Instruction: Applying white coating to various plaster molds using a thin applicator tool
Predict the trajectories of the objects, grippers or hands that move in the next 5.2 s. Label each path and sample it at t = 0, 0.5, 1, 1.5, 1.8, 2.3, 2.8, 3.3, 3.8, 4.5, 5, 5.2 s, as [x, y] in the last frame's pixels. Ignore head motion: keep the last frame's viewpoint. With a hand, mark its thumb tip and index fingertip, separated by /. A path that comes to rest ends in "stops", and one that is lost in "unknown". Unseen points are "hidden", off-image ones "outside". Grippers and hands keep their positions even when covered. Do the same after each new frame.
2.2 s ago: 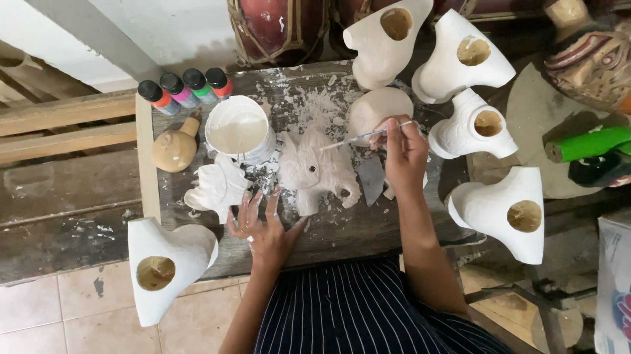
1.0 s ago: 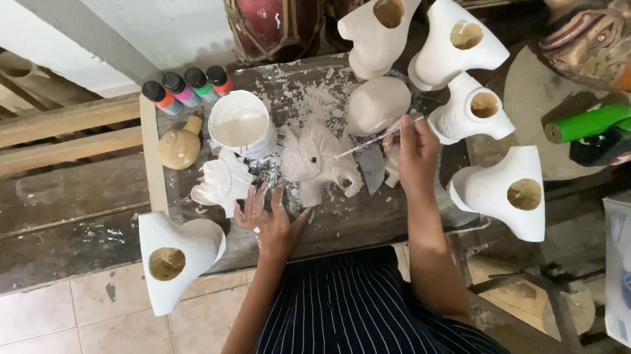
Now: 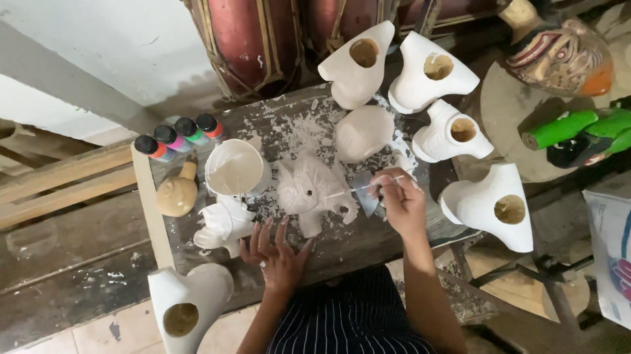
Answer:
thin paint-covered brush: [364, 187] [370, 187] [375, 179] [362, 169] [358, 169] [357, 156] [362, 151] [348, 151] [350, 148] [357, 152] [365, 152] [367, 163]
right hand: [383, 181]/[374, 180] [394, 181]/[383, 183] [403, 170]/[387, 179] [385, 157]/[373, 169] [377, 147]/[367, 160] [374, 140]/[365, 152] [374, 133]/[367, 145] [358, 132]/[352, 146] [367, 128]/[358, 141] [373, 137]/[365, 148] [386, 140]/[375, 147] [385, 145]/[377, 155]

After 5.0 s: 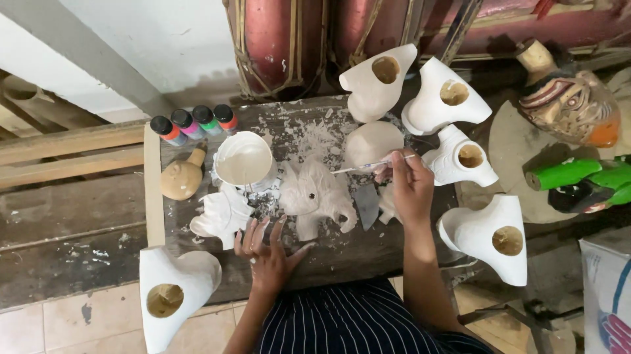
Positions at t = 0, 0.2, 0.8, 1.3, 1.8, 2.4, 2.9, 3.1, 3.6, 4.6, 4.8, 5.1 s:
thin paint-covered brush: [374, 164] [374, 176] [370, 174] [366, 185] [358, 172] [252, 165] stops
carved white elephant-head mold: [314, 197] [314, 197] [314, 197] [314, 197] [314, 197] [314, 197] [316, 192] [314, 183] [304, 139] [297, 129] [297, 130] [302, 141]
left hand: [313, 242]/[279, 220] [311, 239]/[280, 220] [310, 242]/[282, 219] [310, 240]/[282, 219] [310, 240]/[284, 219] [308, 241]/[284, 223] [309, 245]/[290, 224] [309, 234]/[293, 218] [302, 204]/[286, 187] [289, 169]/[287, 170] [289, 183]/[289, 177] [315, 214]/[297, 205]
right hand: [396, 156]/[384, 162] [394, 161]/[384, 170] [392, 165]/[378, 173] [386, 172]/[373, 182] [385, 165]/[373, 168] [320, 153]/[314, 146] [321, 154]/[328, 155] [324, 144]/[329, 145] [318, 108]/[326, 121] [314, 100]/[310, 104] [318, 105]/[315, 113] [302, 125]/[300, 113]

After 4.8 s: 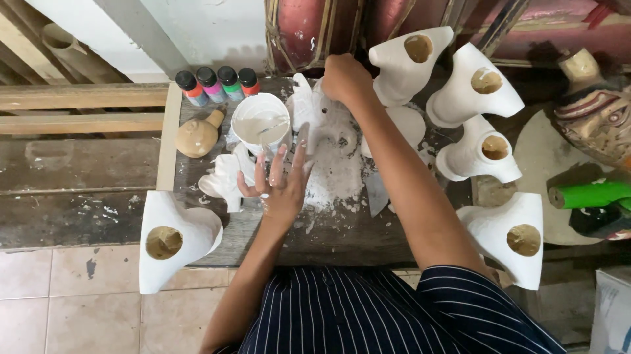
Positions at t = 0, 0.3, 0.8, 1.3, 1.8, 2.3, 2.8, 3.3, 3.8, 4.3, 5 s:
smooth oval plaster mold: [395, 131] [395, 131] [395, 131] [395, 131] [395, 131] [395, 131] [395, 131] [391, 131] [390, 131] [338, 189] [319, 186]
left hand: [301, 154]/[302, 146] [323, 187]/[307, 176] [320, 205]/[310, 216] [326, 219]/[326, 214] [318, 217]/[329, 214] [321, 214]/[318, 214] [314, 205]/[321, 197] [317, 207]/[324, 205] [317, 207]/[324, 204] [324, 236]/[286, 185] [328, 234]/[295, 174]
right hand: [342, 83]/[337, 91] [324, 92]/[323, 82] [327, 194]/[332, 189] [342, 201]/[336, 201] [351, 198]/[344, 196] [361, 196]/[353, 197] [378, 152]/[437, 127] [359, 153]/[427, 100] [358, 153]/[421, 102] [320, 224]/[372, 171] [312, 224]/[326, 165]

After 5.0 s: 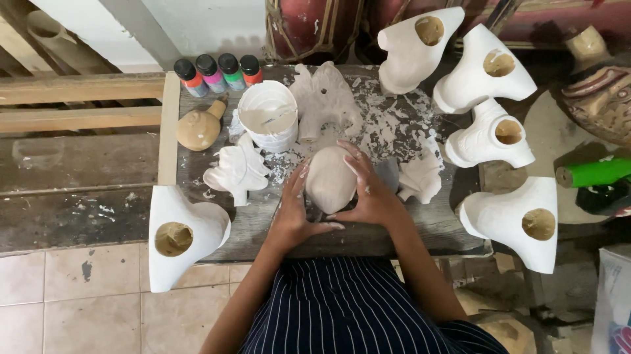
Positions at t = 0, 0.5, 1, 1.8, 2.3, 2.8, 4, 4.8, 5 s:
thin paint-covered brush: [275, 118] [275, 118] [272, 119] [360, 109] [385, 190] [383, 198] [384, 206] [396, 195] [392, 202]
left hand: [340, 227]/[306, 168] [333, 217]/[309, 169] stops
right hand: [325, 218]/[340, 157] [318, 142]/[312, 116] [292, 110]/[294, 101] [386, 99]/[382, 96] [416, 191]/[411, 190] [403, 203]/[393, 200] [407, 208]/[398, 207] [427, 203]/[419, 199] [423, 202]/[412, 203]

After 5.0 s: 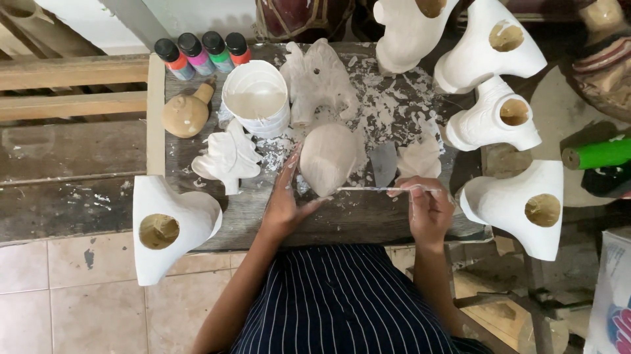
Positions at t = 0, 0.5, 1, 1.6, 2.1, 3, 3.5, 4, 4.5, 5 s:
thin paint-covered brush: [388, 189] [387, 188] [379, 195] [372, 198] [368, 196] [364, 198] [361, 194] [357, 194] [351, 189] [372, 186]
right hand: [421, 189]/[410, 189] [409, 192]/[399, 189] [395, 198]/[384, 195] [387, 198]/[377, 198] [381, 196]/[370, 196] [375, 199]/[365, 197] [373, 195]/[364, 192] [373, 196]/[364, 193] [367, 195]/[355, 191] [391, 189]/[376, 187]

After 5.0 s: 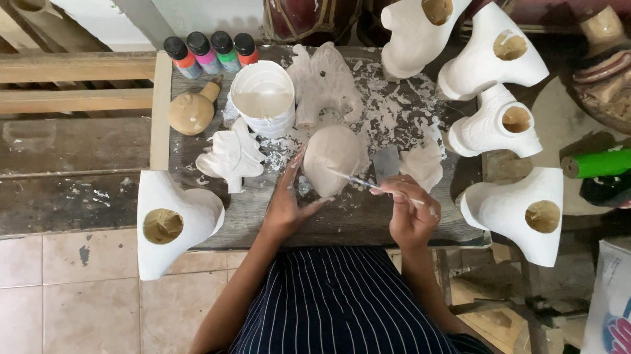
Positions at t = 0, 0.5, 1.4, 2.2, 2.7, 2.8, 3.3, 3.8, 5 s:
thin paint-covered brush: [376, 187] [388, 185] [261, 98] [381, 152] [377, 167] [372, 174] [380, 168] [381, 171] [372, 171]
smooth oval plaster mold: [331, 160] [330, 165] [316, 167] [316, 165] stops
left hand: [333, 204]/[305, 152] [330, 205]/[302, 156] [323, 205]/[288, 157] [327, 206]/[287, 157] [330, 204]/[291, 156] stops
right hand: [394, 190]/[379, 189] [421, 189]/[402, 186] [258, 91]/[268, 90] [414, 152]/[405, 152] [407, 169]/[396, 168] [403, 172]/[393, 175] [411, 169]/[402, 168] [413, 168]/[402, 170] [405, 166]/[394, 170]

